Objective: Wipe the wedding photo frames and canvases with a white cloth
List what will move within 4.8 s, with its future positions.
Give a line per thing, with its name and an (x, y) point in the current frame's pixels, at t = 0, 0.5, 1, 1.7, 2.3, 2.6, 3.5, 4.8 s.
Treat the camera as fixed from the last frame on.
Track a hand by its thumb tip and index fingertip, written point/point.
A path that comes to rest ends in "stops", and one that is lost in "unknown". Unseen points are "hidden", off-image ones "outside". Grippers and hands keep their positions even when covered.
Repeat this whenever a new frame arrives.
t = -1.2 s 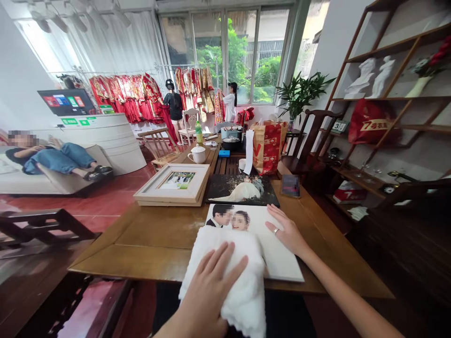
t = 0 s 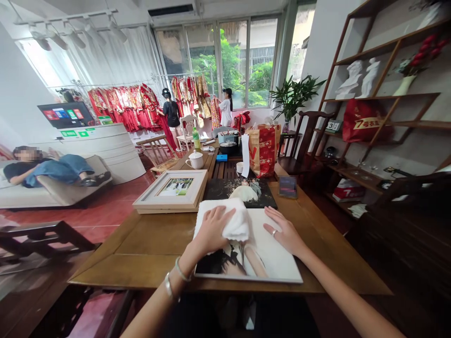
white cloth: (223, 221) (221, 273) (220, 214) (231, 221) (249, 273) (246, 224) (244, 229) (239, 244)
left hand: (229, 235)/(235, 211) (218, 301)/(240, 255) (225, 228)/(231, 206) (238, 238)/(242, 211) (263, 313)/(267, 255) (260, 240)/(258, 212) (259, 245)/(253, 213) (254, 266)/(251, 228)

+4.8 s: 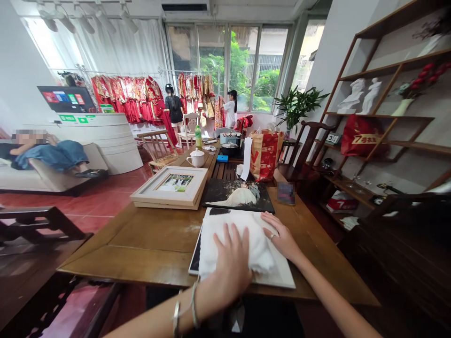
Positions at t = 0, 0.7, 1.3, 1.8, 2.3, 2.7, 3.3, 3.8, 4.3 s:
white cloth: (235, 244) (221, 266) (222, 221) (222, 249) (221, 234) (225, 251) (220, 256) (234, 216) (228, 273)
left hand: (248, 268)/(248, 229) (218, 296)/(240, 251) (224, 232)/(234, 212) (221, 270)/(242, 236) (224, 251)/(238, 230) (222, 274)/(243, 243) (222, 286)/(243, 248) (244, 230)/(247, 209) (222, 310)/(249, 260)

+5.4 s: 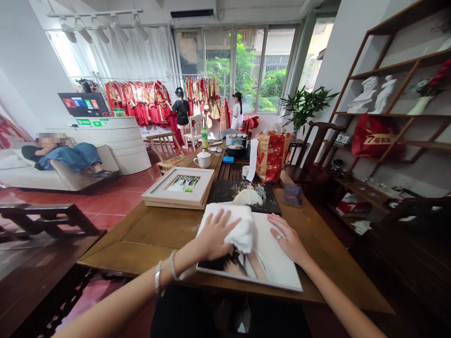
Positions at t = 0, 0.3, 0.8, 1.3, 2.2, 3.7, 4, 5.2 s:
white cloth: (226, 229) (226, 218) (229, 245) (236, 261) (247, 277) (252, 226) (257, 266) (257, 257)
left hand: (228, 245)/(240, 220) (230, 233)/(239, 211) (235, 269)/(247, 234) (242, 294)/(252, 248) (259, 324)/(264, 261) (268, 244)/(263, 216) (272, 300)/(274, 251) (271, 290)/(271, 244)

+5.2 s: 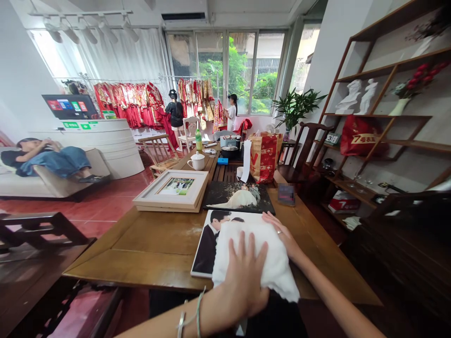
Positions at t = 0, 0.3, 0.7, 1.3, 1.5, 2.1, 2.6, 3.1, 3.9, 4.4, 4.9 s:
white cloth: (252, 258) (245, 226) (254, 283) (241, 228) (241, 260) (237, 219) (235, 284) (234, 217) (230, 229) (222, 281) (224, 221)
left hand: (266, 291)/(266, 244) (260, 245)/(256, 216) (265, 325)/(271, 262) (250, 248)/(256, 221) (252, 297)/(261, 251) (248, 235)/(250, 212) (234, 336)/(255, 271) (244, 230)/(246, 209) (239, 246)/(244, 219) (220, 323)/(241, 263) (234, 234)/(236, 212)
right hand: (269, 223)/(260, 216) (267, 226)/(260, 216) (266, 227)/(260, 217) (268, 228)/(260, 216) (267, 227)/(259, 217) (266, 227)/(260, 215) (268, 227)/(260, 216) (267, 227)/(260, 216) (266, 227)/(260, 217) (261, 230)/(259, 216) (261, 231)/(259, 216)

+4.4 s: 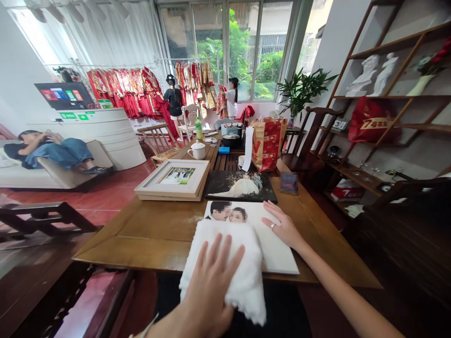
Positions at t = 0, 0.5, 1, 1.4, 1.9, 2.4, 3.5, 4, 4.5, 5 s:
white cloth: (224, 266) (226, 209) (220, 272) (221, 210) (200, 248) (223, 215) (228, 213) (240, 252) (238, 226) (245, 233)
left hand: (222, 303)/(243, 249) (235, 222)/(237, 200) (214, 314)/(240, 256) (228, 222)/(233, 202) (205, 272)/(219, 236) (229, 230)/(236, 207) (237, 229)/(241, 204) (247, 284)/(258, 238) (251, 251)/(252, 216) (262, 259)/(261, 220)

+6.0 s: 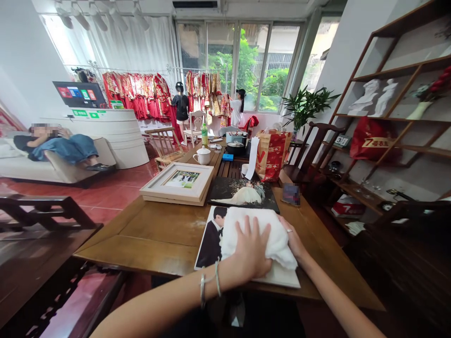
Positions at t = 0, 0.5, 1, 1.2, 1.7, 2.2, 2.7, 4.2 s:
white cloth: (256, 237) (249, 267) (239, 216) (239, 223) (244, 276) (230, 221) (231, 250) (208, 270)
left hand: (273, 261)/(269, 226) (269, 306)/(268, 251) (252, 236)/(252, 209) (253, 244)/(252, 214) (257, 324)/(266, 263) (238, 241)/(245, 215) (232, 277)/(252, 241) (199, 312)/(226, 256)
right hand: (279, 217)/(269, 212) (270, 227)/(265, 214) (268, 226)/(264, 215) (269, 223)/(265, 214) (266, 226)/(263, 215) stops

